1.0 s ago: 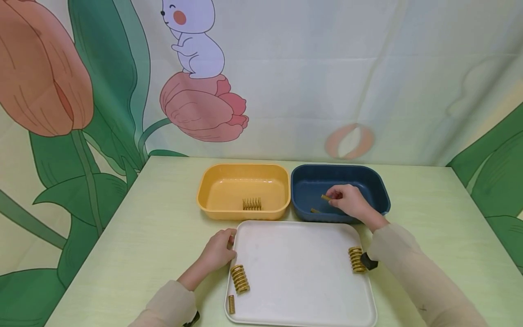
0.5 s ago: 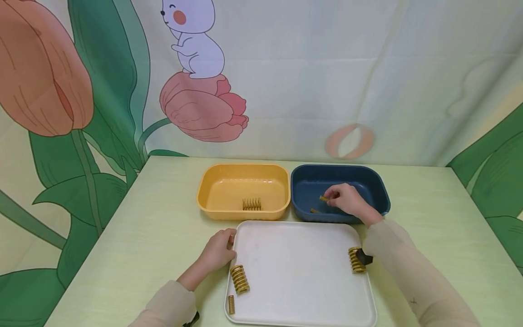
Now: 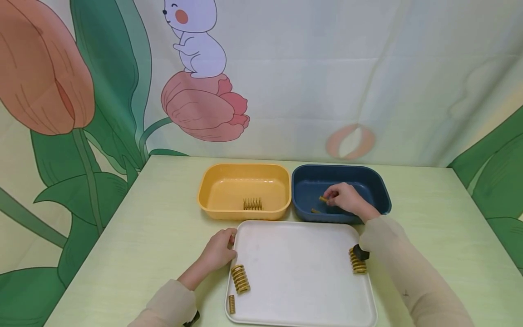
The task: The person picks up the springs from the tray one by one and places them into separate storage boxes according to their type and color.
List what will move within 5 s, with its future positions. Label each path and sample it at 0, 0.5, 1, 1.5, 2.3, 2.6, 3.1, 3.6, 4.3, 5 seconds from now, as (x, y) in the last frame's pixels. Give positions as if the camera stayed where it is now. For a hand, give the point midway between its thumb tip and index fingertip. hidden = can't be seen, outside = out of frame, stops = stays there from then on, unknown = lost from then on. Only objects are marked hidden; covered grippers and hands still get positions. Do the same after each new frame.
right hand: (313, 197) (313, 196) (311, 198) (311, 198) (317, 196) (319, 198) (321, 201) (323, 201) (324, 203) (328, 213)

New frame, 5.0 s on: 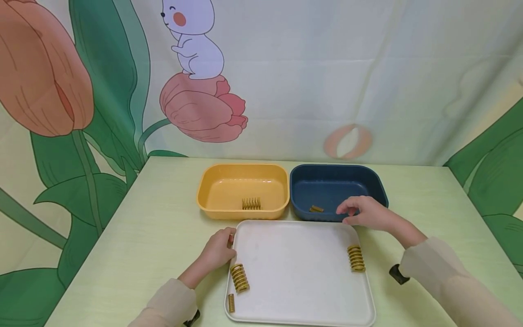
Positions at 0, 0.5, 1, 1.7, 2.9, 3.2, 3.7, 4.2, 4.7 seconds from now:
right hand: (326, 212) (329, 219) (331, 224) (332, 231) (339, 241) (339, 241) (336, 245) stops

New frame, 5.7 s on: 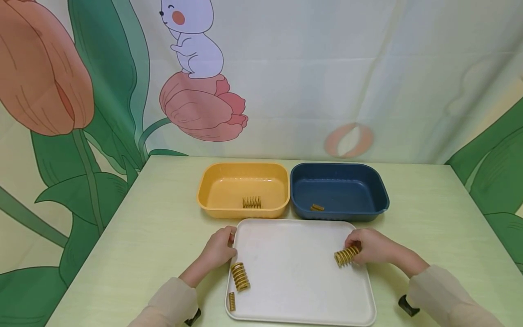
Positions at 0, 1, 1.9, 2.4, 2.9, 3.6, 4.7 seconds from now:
large gold spring: (346, 254) (345, 247) (340, 237) (334, 233) (330, 228) (325, 218) (308, 204)
right hand: (335, 244) (332, 239) (327, 230) (321, 227) (318, 222) (314, 213) (299, 201)

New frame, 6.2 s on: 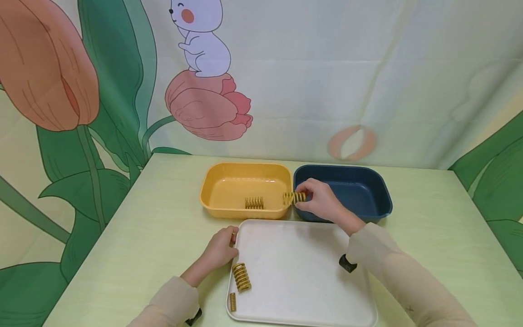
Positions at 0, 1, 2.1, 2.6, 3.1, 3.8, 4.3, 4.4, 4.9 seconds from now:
large gold spring: (294, 197) (283, 196) (277, 194) (274, 194) (271, 195) (267, 196) (264, 196) stops
right hand: (287, 195) (276, 193) (271, 192) (268, 191) (266, 192) (263, 193) (259, 193) stops

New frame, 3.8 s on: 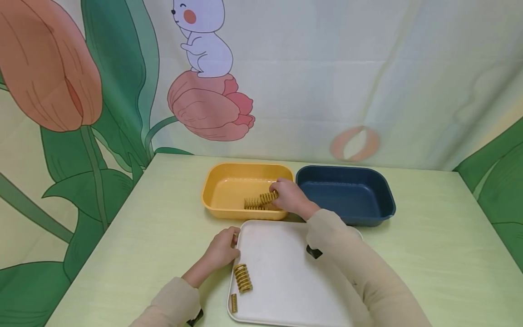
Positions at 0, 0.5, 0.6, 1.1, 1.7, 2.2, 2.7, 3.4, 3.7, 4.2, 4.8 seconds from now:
large gold spring: (269, 196) (266, 196) (265, 196) (262, 194) (259, 191) (258, 191) (260, 193) (260, 195) (261, 196) (263, 189) (265, 184)
right hand: (265, 194) (261, 193) (261, 193) (258, 192) (255, 190) (254, 190) (255, 192) (257, 195) (256, 194) (257, 186) (257, 184)

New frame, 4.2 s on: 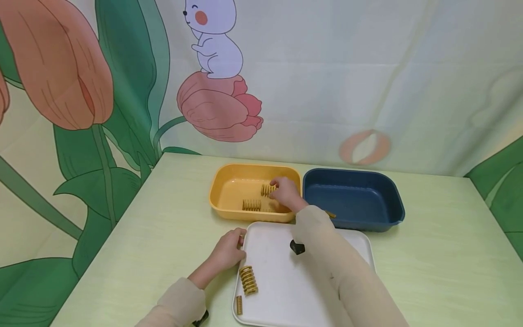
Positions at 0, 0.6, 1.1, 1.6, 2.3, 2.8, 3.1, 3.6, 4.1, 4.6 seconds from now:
right hand: (263, 187) (264, 186) (263, 187) (262, 192) (262, 199) (262, 205) (262, 211) (262, 222) (261, 237) (257, 248)

